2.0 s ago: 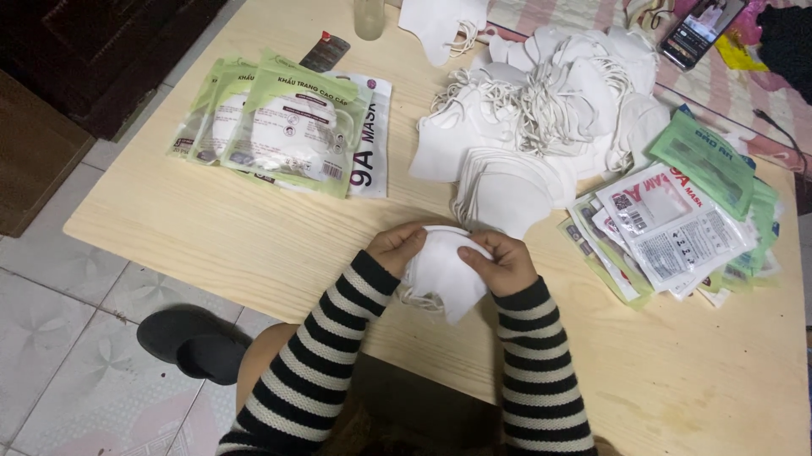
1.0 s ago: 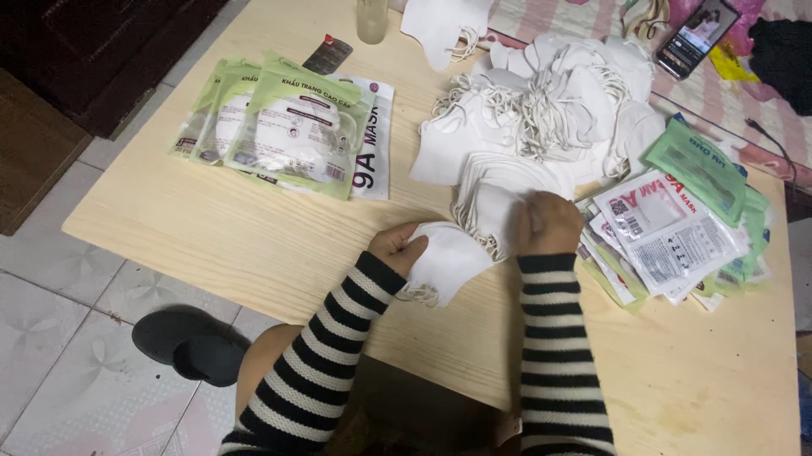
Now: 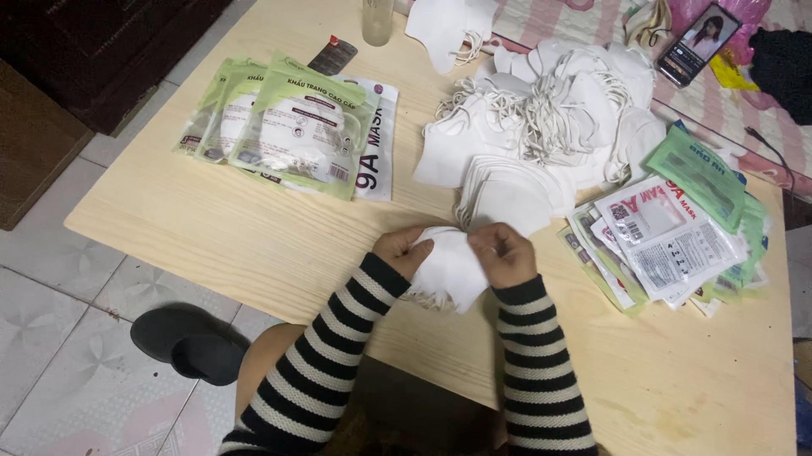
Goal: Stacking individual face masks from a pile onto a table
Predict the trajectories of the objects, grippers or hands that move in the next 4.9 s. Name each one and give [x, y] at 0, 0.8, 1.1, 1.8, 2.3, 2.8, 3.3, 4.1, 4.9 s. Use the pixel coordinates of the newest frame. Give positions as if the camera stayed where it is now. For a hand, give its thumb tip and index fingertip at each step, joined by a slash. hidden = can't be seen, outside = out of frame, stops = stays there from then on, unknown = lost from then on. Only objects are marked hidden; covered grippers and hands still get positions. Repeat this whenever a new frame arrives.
white face mask: [510, 204] [506, 220] [491, 260] [451, 272] hidden hidden hidden hidden hidden
white face mask: hidden hidden [511, 204] [511, 204] [500, 209] [515, 213] [458, 271] hidden hidden
white face mask: hidden hidden hidden hidden hidden hidden [517, 203] [508, 203] [494, 254]
right hand: [475, 233]/[478, 232] [539, 211]/[545, 211] [503, 238]/[512, 227] [463, 244]/[471, 243] [502, 215]/[522, 191] [552, 208]/[553, 205] [463, 247]/[471, 242] [509, 209]/[533, 182] [513, 238]/[516, 232]

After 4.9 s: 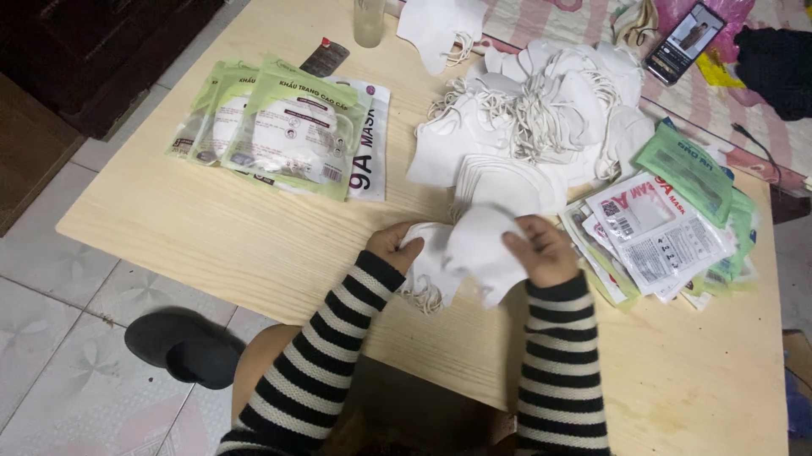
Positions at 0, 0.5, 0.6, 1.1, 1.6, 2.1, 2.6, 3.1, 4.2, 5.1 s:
stack of white face masks: [429, 265] [441, 269] [441, 269] [438, 265] [438, 265] [428, 258] [443, 267] [447, 269] [449, 273] [456, 282]
white face mask: [486, 250] [447, 268] [446, 267] hidden hidden hidden hidden hidden hidden hidden
white face mask: [506, 191] [506, 191] [506, 191] [500, 202] [499, 217] [483, 263] [448, 271] hidden hidden hidden
white face mask: hidden hidden hidden hidden hidden [506, 198] [506, 198] [498, 199] [500, 214] [473, 282]
left hand: [421, 231]/[427, 221] [429, 238]/[431, 233] [430, 239]/[431, 234] [422, 239]/[429, 219] [415, 243]/[431, 240] [421, 224]/[420, 228] [429, 236]/[430, 234] [431, 239]/[432, 239] [434, 241]/[433, 240] [440, 241]/[451, 247]
right hand: [505, 234]/[508, 228] [459, 249]/[463, 243] [457, 250]/[462, 243] [500, 213]/[528, 184] [526, 210]/[531, 208] [502, 247]/[504, 237] [463, 247]/[471, 240] [491, 213]/[527, 182] [528, 208]/[536, 205] [501, 257]/[503, 253]

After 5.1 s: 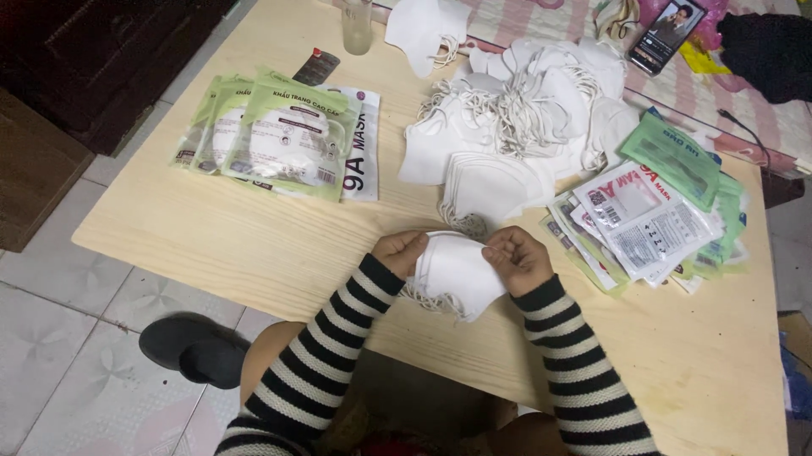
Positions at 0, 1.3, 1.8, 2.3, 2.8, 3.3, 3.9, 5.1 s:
stack of white face masks: [445, 274] [446, 274] [436, 264] [437, 266] [423, 267] [441, 268] [424, 269] [437, 270]
white face mask: [488, 190] [488, 190] [482, 195] [484, 201] [478, 243] [448, 263] [464, 254] hidden
left hand: [428, 235]/[439, 241] [434, 246]/[440, 239] [419, 231]/[427, 224] [415, 233]/[425, 227] [418, 231]/[426, 224] [413, 223]/[423, 225] [416, 231]/[421, 228] [416, 237]/[423, 228]
right hand: [487, 248]/[489, 244] [469, 249]/[472, 242] [494, 204]/[513, 177] [505, 197]/[516, 193] [503, 228]/[512, 214] [472, 250]/[477, 238] [491, 233]/[497, 228] [490, 193]/[513, 164]

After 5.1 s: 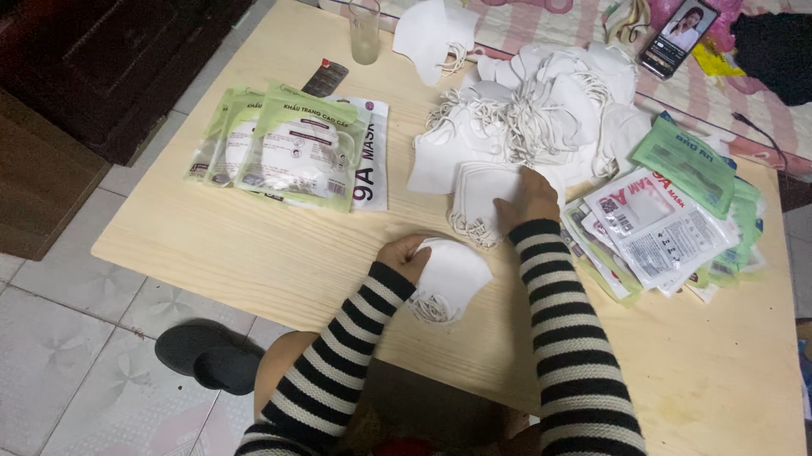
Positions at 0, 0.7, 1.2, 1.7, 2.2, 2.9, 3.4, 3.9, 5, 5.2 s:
white face mask: [488, 198] [506, 201] [469, 266] [456, 271] [474, 266] hidden hidden hidden hidden hidden
white face mask: hidden hidden [489, 193] [489, 193] [489, 193] [489, 193] [479, 199] [504, 204] [460, 267] [461, 262]
left hand: [428, 246]/[434, 237] [426, 251]/[437, 246] [427, 229]/[434, 244] [428, 240]/[433, 241] [428, 237]/[434, 233] [432, 240]/[437, 236] [428, 241]/[434, 240] [425, 243]/[432, 242] [431, 236]/[436, 234] [428, 234]/[433, 232]
right hand: [501, 201]/[524, 172] [533, 191]/[543, 186] [498, 248]/[504, 238] [484, 255]/[487, 249] [503, 245]/[504, 242] [501, 206]/[511, 192] [507, 191]/[515, 178] [537, 203]/[547, 191] [481, 253]/[483, 243] [490, 245]/[491, 237]

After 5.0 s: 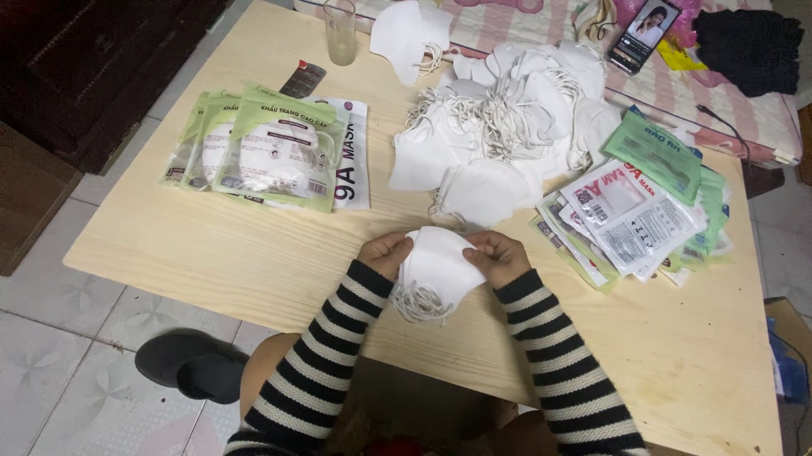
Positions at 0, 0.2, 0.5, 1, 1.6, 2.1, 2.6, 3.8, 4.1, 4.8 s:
white face mask: [478, 194] [478, 194] [478, 194] [478, 194] [469, 196] [472, 200] [477, 204] [445, 270] [435, 271] [446, 282]
right hand: [464, 250]/[465, 240] [472, 241]/[472, 233] [480, 244]/[480, 236] [461, 246]/[462, 241] [488, 200]/[506, 186] [503, 196]/[507, 192] [507, 195]/[512, 187] [466, 251]/[467, 239] [450, 257]/[456, 239] [450, 256]/[453, 246]

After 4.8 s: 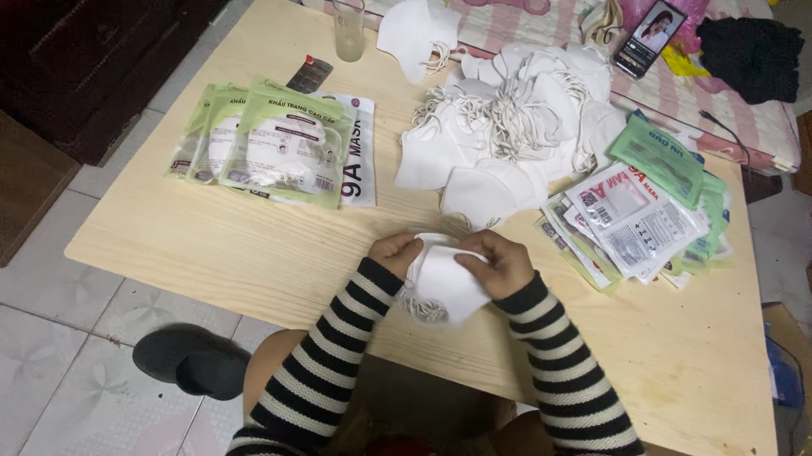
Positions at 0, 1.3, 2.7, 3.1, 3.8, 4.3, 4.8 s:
white face mask: [477, 198] [468, 203] [452, 277] [452, 278] [480, 266] [448, 270] hidden
right hand: [456, 255]/[459, 246] [493, 197]/[499, 194] [468, 257]/[476, 262] [464, 254]/[471, 259] [500, 240]/[502, 236] [465, 240]/[469, 245] [500, 194]/[523, 168]

